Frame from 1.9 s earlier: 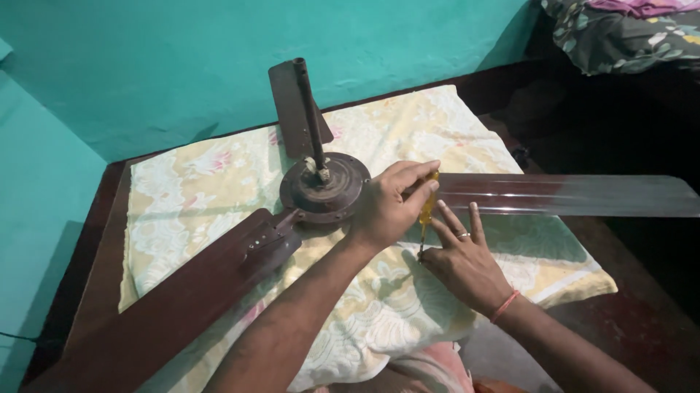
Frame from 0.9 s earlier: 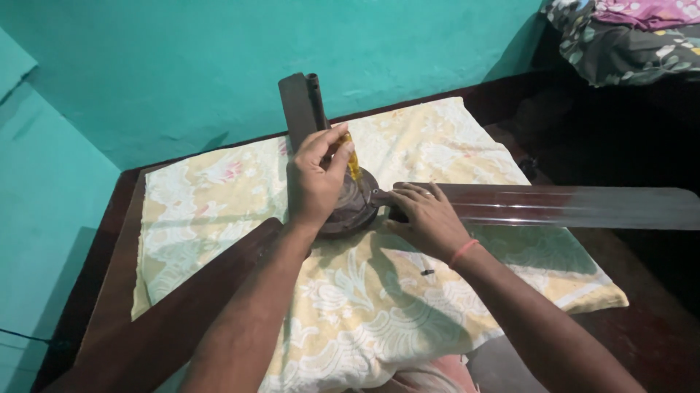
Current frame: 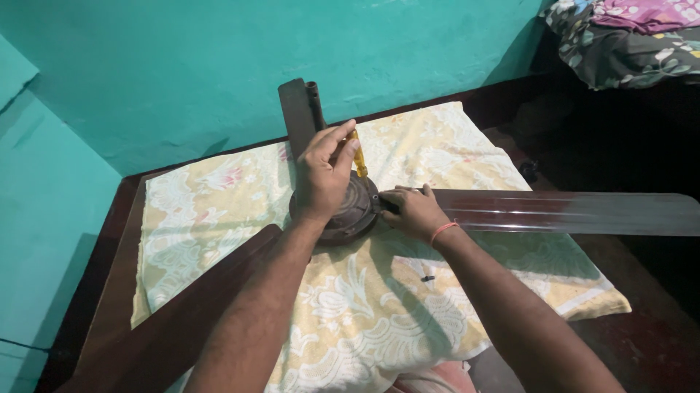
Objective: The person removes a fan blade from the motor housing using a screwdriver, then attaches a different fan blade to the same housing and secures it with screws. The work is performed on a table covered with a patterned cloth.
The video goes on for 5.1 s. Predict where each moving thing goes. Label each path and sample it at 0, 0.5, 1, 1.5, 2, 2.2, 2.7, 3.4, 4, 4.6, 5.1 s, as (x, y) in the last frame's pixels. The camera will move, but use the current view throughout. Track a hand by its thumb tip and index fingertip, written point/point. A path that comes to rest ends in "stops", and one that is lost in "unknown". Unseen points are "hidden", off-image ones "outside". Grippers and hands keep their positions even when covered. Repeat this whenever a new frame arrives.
glossy brown fan blade: (550, 212) (549, 212) (546, 214) (544, 213) (543, 211) (542, 212) (542, 221) (541, 216) stops
left hand: (355, 142)/(352, 123) (360, 142)/(359, 118) (366, 136)/(368, 115) (365, 139)/(366, 118) (367, 141)/(363, 119) (374, 139)/(371, 117) (360, 137)/(358, 115) (368, 141)/(366, 114) (373, 139)/(373, 118) (372, 139)/(377, 116) (373, 140)/(369, 114)

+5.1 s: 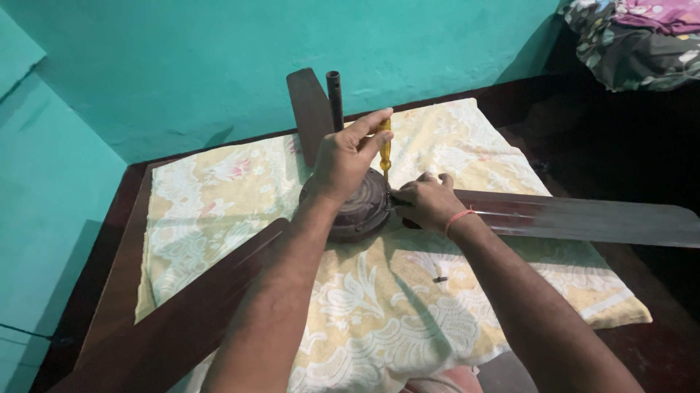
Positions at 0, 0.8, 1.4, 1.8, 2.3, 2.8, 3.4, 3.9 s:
left hand: (391, 134)/(388, 107) (392, 135)/(391, 107) (396, 143)/(401, 112) (392, 141)/(395, 111) (400, 139)/(404, 114) (395, 142)/(396, 111) (398, 139)/(397, 110) (399, 136)/(406, 111)

